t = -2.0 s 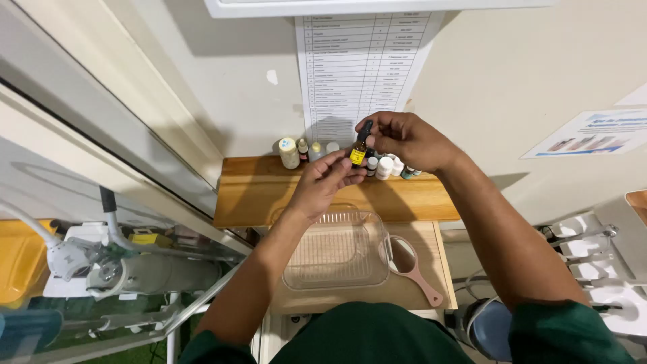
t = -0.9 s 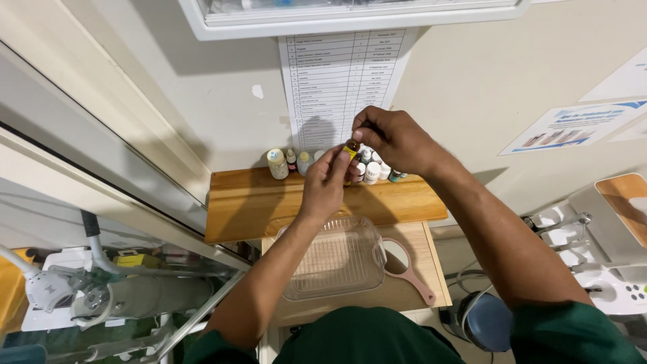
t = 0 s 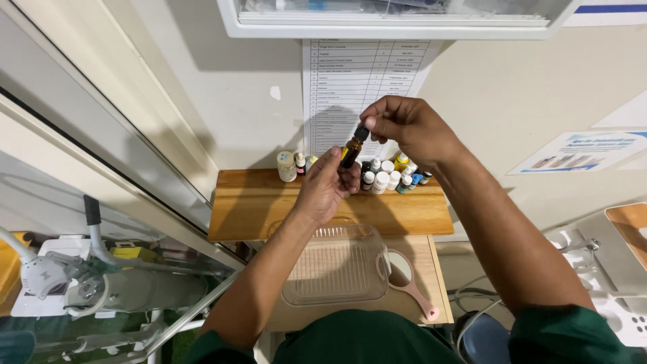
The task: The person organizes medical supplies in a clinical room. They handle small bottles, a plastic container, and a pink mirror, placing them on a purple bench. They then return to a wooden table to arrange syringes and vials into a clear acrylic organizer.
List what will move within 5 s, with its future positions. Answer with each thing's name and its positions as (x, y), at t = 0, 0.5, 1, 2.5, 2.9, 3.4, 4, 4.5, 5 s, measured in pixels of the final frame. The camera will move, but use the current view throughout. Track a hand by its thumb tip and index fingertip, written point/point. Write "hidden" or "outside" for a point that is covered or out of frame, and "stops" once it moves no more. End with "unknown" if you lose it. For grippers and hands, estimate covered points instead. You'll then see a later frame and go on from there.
small amber bottle with yellow label: (351, 153) (351, 149) (353, 152) (350, 149) (352, 149) (354, 139) (359, 126) (357, 126) (357, 136)
black dropper cap with pipette: (362, 131) (364, 129) (369, 131) (380, 105) (379, 108) (371, 118) (379, 116) (378, 113) (387, 97)
left hand: (334, 149)/(349, 159) (339, 152)/(352, 154) (337, 149)/(363, 155) (337, 153)/(362, 155) (339, 153)/(363, 154) (337, 142)/(352, 142) (345, 127)/(362, 129) (342, 126)/(358, 128) (340, 139)/(354, 146)
right hand: (368, 122)/(363, 122) (371, 123)/(362, 120) (375, 124)/(366, 123) (390, 97)/(380, 94) (387, 100)/(380, 100) (379, 113)/(370, 108) (390, 109)/(385, 108) (388, 110)/(382, 103) (395, 91)/(388, 80)

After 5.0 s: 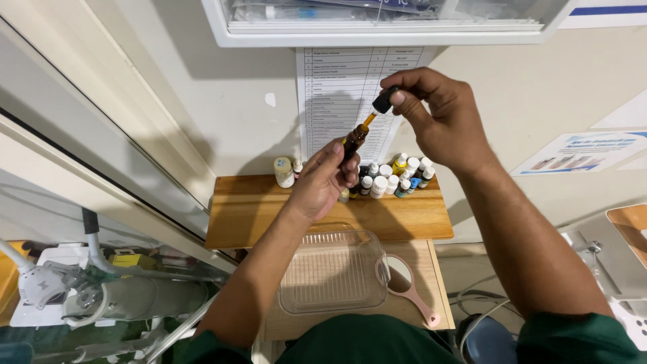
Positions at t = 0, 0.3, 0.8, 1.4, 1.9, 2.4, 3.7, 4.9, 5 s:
small amber bottle with yellow label: (354, 142) (355, 146) (355, 144) (355, 144) (356, 144) (355, 144) (366, 156) (347, 163) (344, 165)
black dropper cap with pipette: (383, 102) (386, 93) (382, 98) (379, 100) (378, 104) (376, 105) (377, 137) (356, 145) (352, 147)
left hand: (336, 145)/(351, 151) (341, 152)/(360, 149) (342, 151)/(361, 148) (342, 150)/(361, 146) (341, 150)/(359, 149) (342, 150)/(363, 147) (352, 155)/(371, 162) (350, 170)/(351, 163) (348, 173)/(349, 165)
right hand: (391, 96)/(383, 86) (396, 85)/(387, 78) (389, 88)/(382, 85) (385, 90)/(380, 89) (382, 91)/(381, 95) (382, 91)/(380, 96) (375, 127)/(390, 128) (351, 155)/(354, 141) (347, 159)/(352, 147)

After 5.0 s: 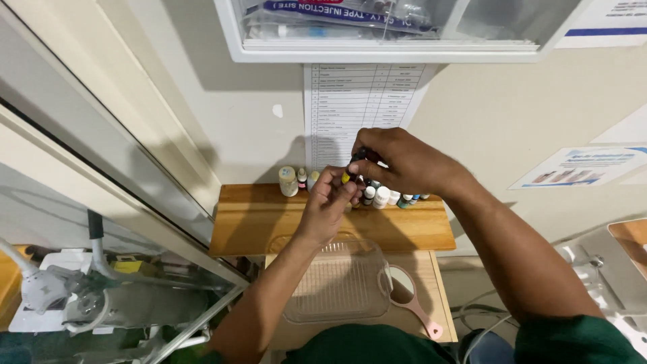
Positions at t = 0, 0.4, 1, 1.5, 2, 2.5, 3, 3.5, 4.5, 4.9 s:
small amber bottle with yellow label: (349, 176) (329, 196) hidden hidden (314, 197) (314, 197) (314, 197) (314, 197) hidden hidden
black dropper cap with pipette: (358, 159) (335, 186) hidden hidden (313, 190) (313, 190) (313, 190) (313, 190) hidden hidden
clear plastic container: (336, 281) (336, 281) (336, 281) (336, 281) (336, 281) (332, 281) (340, 281) (390, 349) outside hidden
pink hand mirror: (406, 296) (406, 296) (406, 296) (406, 296) (406, 296) (406, 296) (411, 287) (472, 351) outside hidden
left hand: (353, 184)/(353, 176) (335, 206)/(330, 193) (274, 217)/(268, 206) (267, 221)/(262, 214) (293, 253)/(280, 244) (288, 271)/(282, 257) (301, 284)/(291, 261) (338, 328)/(334, 301) outside unknown
right hand: (352, 170)/(357, 158) (330, 197)/(331, 184) (312, 204)/(308, 194) (312, 192)/(305, 186) (360, 207)/(360, 199) (401, 319)/(402, 298) (411, 311)/(424, 298) outside outside unknown

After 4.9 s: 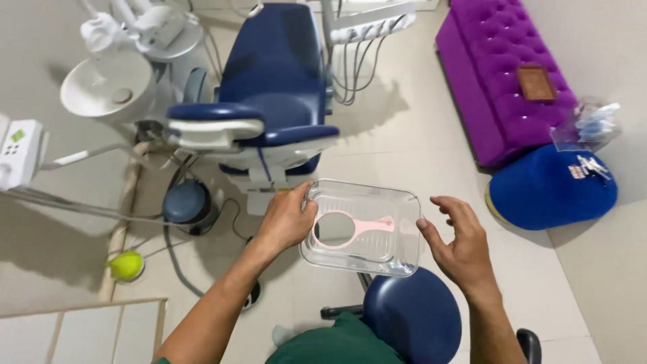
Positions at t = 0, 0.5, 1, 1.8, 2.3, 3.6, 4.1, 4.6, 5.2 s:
clear plastic container: (361, 227) (467, 188) (480, 126) (522, 79) (578, 52) (549, 69) (538, 76) stops
pink hand mirror: (347, 229) (472, 182) (480, 112) (522, 68) (577, 46) (543, 74) (532, 81) stops
left hand: (311, 201)/(311, 182) (422, 155)/(424, 140) (447, 93)/(452, 84) (498, 55)/(504, 51) (551, 33)/(557, 30) unknown
right hand: (416, 219)/(430, 200) (519, 187)/(524, 172) (526, 136)/(534, 127) (557, 99)/(560, 98) (597, 76)/(607, 75) (550, 92)/(563, 92) (535, 95)/(549, 99) (548, 110)/(542, 114) (596, 165)/(606, 166)

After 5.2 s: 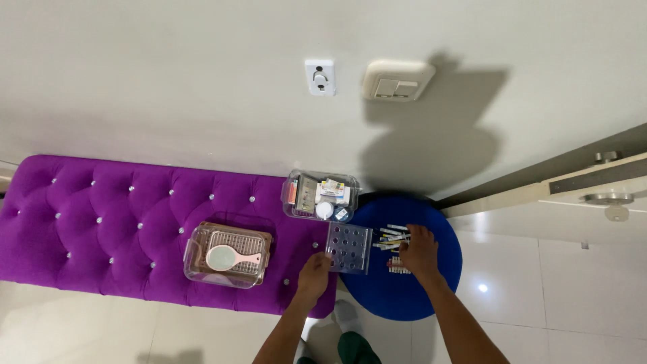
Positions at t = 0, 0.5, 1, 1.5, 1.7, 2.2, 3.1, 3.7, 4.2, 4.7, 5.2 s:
clear acrylic organizer with holes: (349, 248) (349, 248) (346, 248) (344, 248) (344, 247) (345, 257) outside hidden hidden hidden hidden
bunch of dental syringes and vials: (395, 241) (396, 239) (395, 240) (402, 258) (398, 266) (398, 260) outside hidden hidden hidden hidden
left hand: (328, 256)/(326, 255) (337, 264)/(315, 258) (358, 272)/(345, 273) (353, 258)/(353, 251) (353, 258)/(354, 251) (352, 274)/(354, 263) outside unknown
right hand: (403, 244)/(406, 226) (398, 247)/(384, 222) (397, 240)/(389, 227) (406, 263)/(404, 247) (406, 277)/(398, 258) (404, 270)/(401, 253) outside unknown

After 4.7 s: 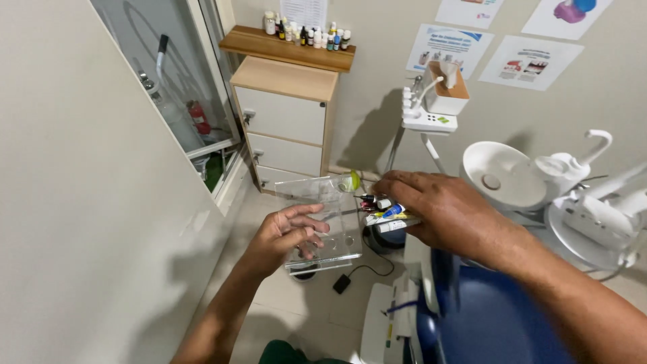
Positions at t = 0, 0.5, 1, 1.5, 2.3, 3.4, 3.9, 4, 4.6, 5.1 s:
clear acrylic organizer with holes: (317, 224) (266, 105) (243, 40) (243, 5) (239, 4) (239, 5) (239, 11) (240, 13) stops
bunch of dental syringes and vials: (387, 211) (332, 103) (299, 64) (291, 81) (283, 67) (285, 66) (287, 71) (288, 71) (289, 76) (290, 76)
left hand: (309, 232)/(322, 209) (266, 105)/(276, 101) (237, 40)/(245, 39) (238, 2)/(242, 4) (234, 2)/(240, 2) (236, 3)/(241, 4) (236, 7)/(241, 9) (236, 9)/(241, 11) (239, 9)/(245, 11) (243, 7)/(248, 9)
right hand: (409, 227)/(379, 192) (337, 120)/(326, 86) (302, 77)/(298, 54) (295, 87)/(293, 76) (288, 72)/(284, 60) (297, 66)/(298, 57) (301, 70)/(301, 64) (301, 70)/(301, 65) (303, 73)/(304, 68) (303, 73)/(305, 68)

